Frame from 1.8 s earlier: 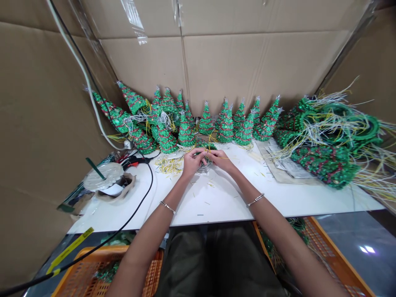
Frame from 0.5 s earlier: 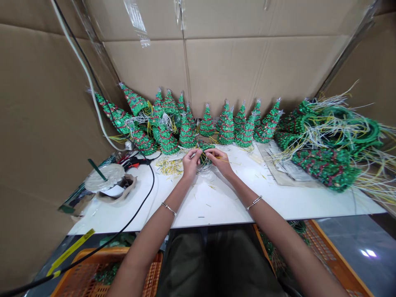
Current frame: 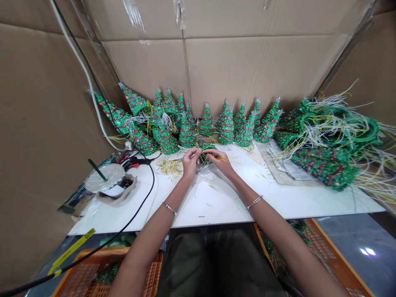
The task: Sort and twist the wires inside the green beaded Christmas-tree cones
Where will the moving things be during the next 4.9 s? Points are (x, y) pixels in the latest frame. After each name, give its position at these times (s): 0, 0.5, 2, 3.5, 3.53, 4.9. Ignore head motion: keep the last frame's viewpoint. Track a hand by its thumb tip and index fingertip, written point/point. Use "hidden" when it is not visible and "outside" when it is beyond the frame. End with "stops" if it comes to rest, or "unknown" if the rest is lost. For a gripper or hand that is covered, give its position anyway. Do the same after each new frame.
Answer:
right hand: (208, 155)/(203, 153) (209, 156)/(203, 153) (207, 155)/(205, 158) (208, 156)/(202, 150) (208, 156)/(202, 151) (216, 147)/(210, 146)

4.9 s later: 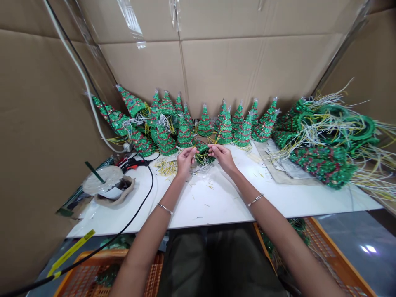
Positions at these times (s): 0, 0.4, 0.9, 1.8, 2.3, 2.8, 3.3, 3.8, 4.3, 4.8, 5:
right hand: (213, 148)/(208, 147) (204, 155)/(201, 155) (204, 153)/(202, 153) (206, 152)/(202, 151) (205, 153)/(201, 151) (206, 155)/(198, 151) (208, 157)/(198, 151) (208, 157)/(199, 153) (211, 149)/(209, 146) (204, 156)/(199, 151) (205, 157)/(199, 151)

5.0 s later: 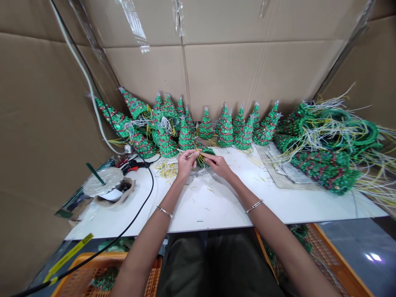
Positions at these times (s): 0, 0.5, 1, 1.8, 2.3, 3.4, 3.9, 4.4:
right hand: (206, 159)/(200, 153) (205, 158)/(200, 154) (207, 161)/(200, 154) (208, 161)/(200, 155) (213, 151)/(208, 148) (205, 157)/(205, 156) stops

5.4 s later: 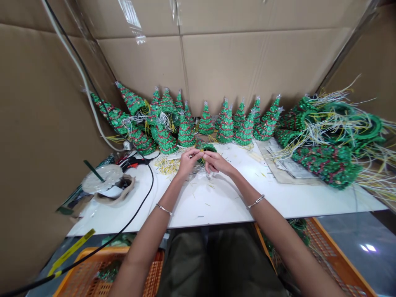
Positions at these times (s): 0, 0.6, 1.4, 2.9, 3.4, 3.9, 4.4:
green beaded Christmas-tree cone with yellow and white wires: (205, 153) (205, 153) (206, 151) (212, 149) (211, 150) (214, 149) (214, 151)
left hand: (204, 153)/(202, 154) (201, 149)/(201, 152) (199, 148)/(200, 145) (199, 161)/(199, 158) (203, 156)/(202, 161) (204, 155)/(202, 158) (206, 153)/(206, 157)

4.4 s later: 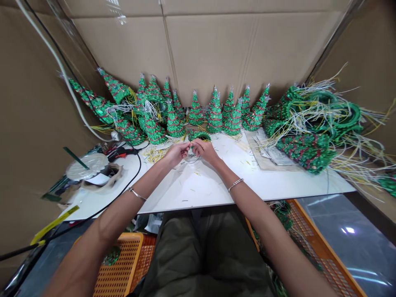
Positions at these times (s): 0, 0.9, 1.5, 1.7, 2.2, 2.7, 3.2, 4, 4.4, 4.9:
green beaded Christmas-tree cone with yellow and white wires: (199, 140) (198, 139) (198, 139) (197, 139) (197, 139) (197, 138) (197, 137) (194, 136) (198, 128) (199, 126)
left hand: (190, 142)/(191, 146) (189, 141)/(189, 146) (188, 143)/(189, 143) (190, 141)/(187, 146) (187, 141)/(188, 145) (186, 144)/(186, 147) (189, 141)/(186, 145) (179, 140)/(178, 145) (168, 137)/(171, 144) (174, 102)/(177, 107)
right hand: (193, 143)/(191, 148) (192, 142)/(191, 147) (193, 141)/(193, 146) (193, 141)/(192, 146) (191, 143)/(190, 148) (192, 142)/(191, 147) (192, 140)/(190, 145) (200, 138)/(197, 138) (207, 137)/(208, 134) (214, 136)/(216, 140)

